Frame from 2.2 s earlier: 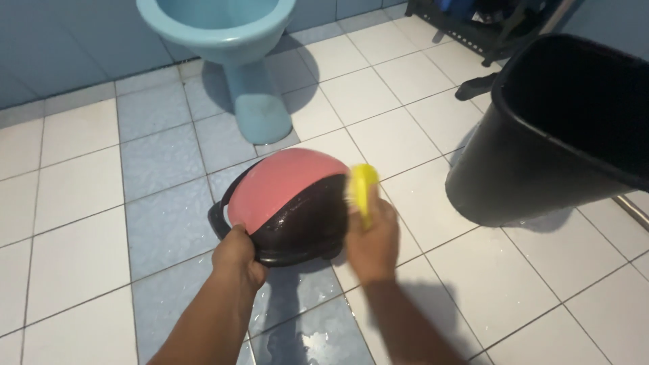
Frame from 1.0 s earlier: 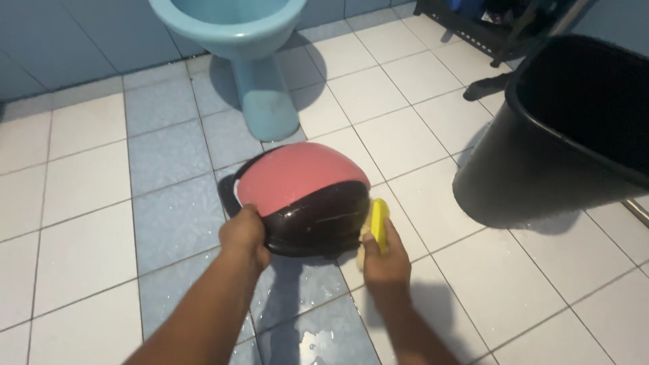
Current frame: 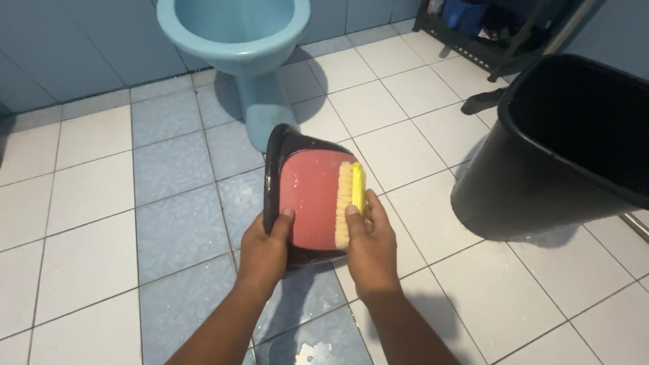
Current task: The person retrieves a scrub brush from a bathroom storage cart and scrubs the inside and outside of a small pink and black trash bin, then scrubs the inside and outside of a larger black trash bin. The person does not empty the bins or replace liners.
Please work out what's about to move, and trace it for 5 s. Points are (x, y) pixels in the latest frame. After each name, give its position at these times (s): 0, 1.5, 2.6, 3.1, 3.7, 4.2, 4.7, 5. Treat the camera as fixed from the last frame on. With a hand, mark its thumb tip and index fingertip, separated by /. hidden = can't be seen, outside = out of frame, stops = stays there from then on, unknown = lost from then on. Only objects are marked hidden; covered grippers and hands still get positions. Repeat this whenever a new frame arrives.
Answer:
pink and black swing-top bin lid: (309, 198) (295, 233) (345, 238) (362, 232) (366, 221) (364, 210) (361, 196) (354, 197)
yellow scrub brush: (351, 203) (348, 188) (367, 146) (352, 148) (375, 127) (400, 167) (339, 192) (320, 207)
left hand: (288, 210)/(292, 213) (258, 259)/(270, 252) (282, 261)/(290, 257) (323, 209)/(326, 217) (333, 198)/(337, 212) (334, 191)/(342, 208) (302, 190)/(321, 202) (286, 199)/(308, 197)
right hand: (352, 210)/(367, 193) (361, 179)/(342, 177) (356, 159)/(350, 136) (340, 166)/(349, 152) (355, 151)/(366, 130) (390, 180)/(426, 146) (327, 210)/(349, 173) (308, 229)/(323, 189)

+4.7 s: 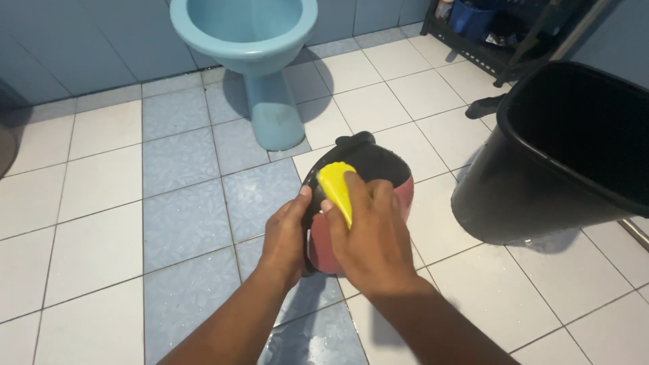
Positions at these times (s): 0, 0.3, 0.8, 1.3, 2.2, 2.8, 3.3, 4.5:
pink and black swing-top bin lid: (360, 198) (353, 199) (341, 198) (332, 212) (345, 200) (344, 203) (329, 213) (348, 217)
yellow scrub brush: (339, 193) (320, 207) (313, 199) (335, 178) (294, 207) (305, 197) (364, 162) (386, 162)
left hand: (303, 190)/(322, 203) (288, 198)/(309, 197) (273, 192)/(299, 204) (276, 189)/(295, 200) (266, 195)/(286, 204) (280, 199)/(293, 208) (264, 191)/(286, 195) (293, 189)/(307, 206)
right hand: (326, 209)/(349, 174) (307, 228)/(323, 189) (307, 221)/(312, 184) (325, 193)/(337, 165) (289, 226)/(296, 190) (301, 217)/(311, 183) (363, 171)/(380, 150) (381, 165)/(392, 148)

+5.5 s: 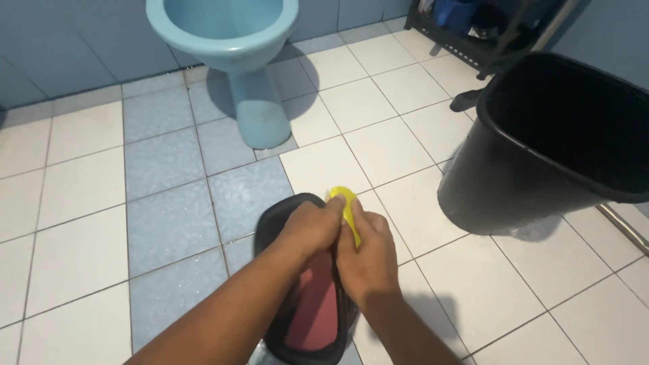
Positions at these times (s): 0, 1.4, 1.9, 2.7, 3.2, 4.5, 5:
pink and black swing-top bin lid: (306, 279) (330, 222) (333, 174) (317, 207) (348, 206) (316, 207) (325, 204)
yellow scrub brush: (346, 213) (332, 178) (420, 123) (402, 213) (418, 246) (394, 233) (306, 265)
left hand: (340, 197)/(328, 226) (293, 159)/(322, 196) (381, 223)/(348, 229) (358, 278)/(344, 268) (309, 223)/(281, 187) (263, 220)/(257, 216) (274, 225)/(267, 212)
right hand: (344, 224)/(353, 202) (328, 193)/(341, 156) (402, 116)/(419, 125) (388, 210)/(409, 204) (408, 233)/(404, 234) (389, 248)/(406, 222) (303, 284)/(310, 250)

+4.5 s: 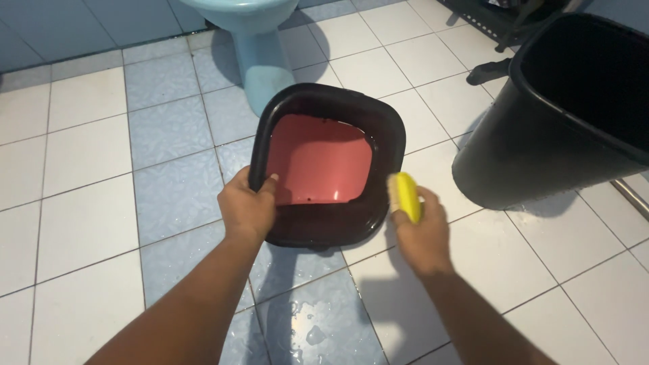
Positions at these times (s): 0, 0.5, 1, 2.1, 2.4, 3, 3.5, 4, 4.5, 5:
pink and black swing-top bin lid: (327, 166) (337, 164) (328, 167) (341, 190) (353, 190) (353, 185) (351, 185) (348, 185) (375, 191) (387, 199)
yellow scrub brush: (405, 198) (314, 224) (299, 229) (317, 233) (317, 227) (311, 231) (353, 230) (361, 228) (357, 232) (353, 235)
left hand: (273, 177)/(267, 173) (284, 182)/(278, 169) (281, 187)/(273, 175) (279, 211)/(270, 208) (289, 209)/(281, 209) (289, 209)/(279, 207) (293, 213)/(285, 211) (287, 199)/(280, 195) (328, 194)/(307, 190) (322, 201)/(316, 192)
right hand: (399, 212)/(418, 188) (310, 243)/(318, 211) (294, 242)/(297, 214) (315, 250)/(319, 223) (309, 246)/(321, 223) (303, 253)/(314, 225) (343, 250)/(352, 223) (362, 245)/(361, 221) (358, 254)/(355, 225) (352, 255)/(356, 225)

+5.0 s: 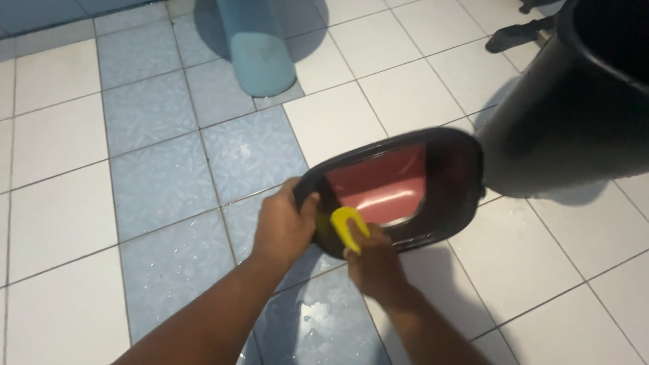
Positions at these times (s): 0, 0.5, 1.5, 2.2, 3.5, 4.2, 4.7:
pink and black swing-top bin lid: (390, 193) (391, 194) (394, 196) (388, 196) (370, 183) (373, 183) (379, 182)
yellow scrub brush: (350, 229) (397, 228) (389, 233) (405, 228) (307, 219) (324, 235) (374, 218)
left hand: (315, 194)/(309, 183) (317, 189)/(312, 183) (318, 184)/(308, 180) (313, 187)/(303, 179) (297, 160)/(290, 162) (311, 182)/(302, 162) (306, 196)/(294, 188)
right hand: (348, 251)/(354, 218) (389, 259)/(395, 226) (385, 257)/(390, 224) (398, 257)/(405, 224) (299, 241)/(315, 202) (318, 253)/(332, 222) (368, 242)/(376, 208)

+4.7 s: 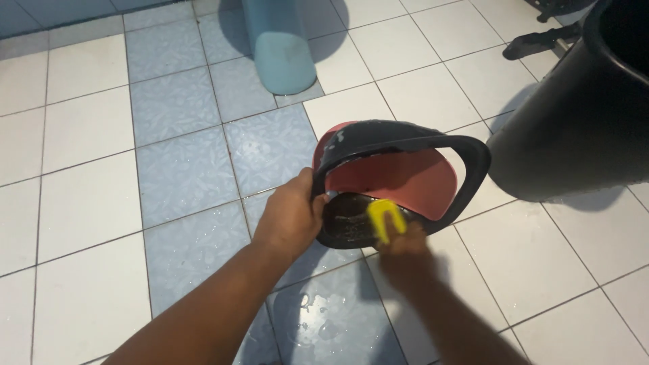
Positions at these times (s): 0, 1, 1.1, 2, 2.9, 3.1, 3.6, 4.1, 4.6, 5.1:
pink and black swing-top bin lid: (396, 184) (400, 184) (399, 186) (400, 190) (398, 189) (397, 190) (382, 183) (350, 190) (353, 191) (363, 182)
yellow scrub brush: (386, 220) (347, 224) (355, 227) (395, 234) (391, 229) (393, 234) (358, 236) (391, 235) (405, 214) (466, 177)
left hand: (324, 195)/(312, 187) (331, 198)/(320, 188) (330, 199)/(319, 191) (335, 197)/(322, 190) (328, 198)/(315, 191) (332, 214)/(320, 204) (320, 193)/(308, 196) (306, 179)/(293, 184) (322, 176)/(296, 163) (387, 143)/(361, 105)
right hand: (380, 243)/(388, 211) (341, 249)/(354, 216) (351, 253)/(362, 219) (393, 262)/(403, 227) (392, 256)/(398, 223) (386, 257)/(399, 222) (354, 258)/(365, 223) (392, 257)/(396, 223) (410, 231)/(421, 205) (489, 179)/(462, 162)

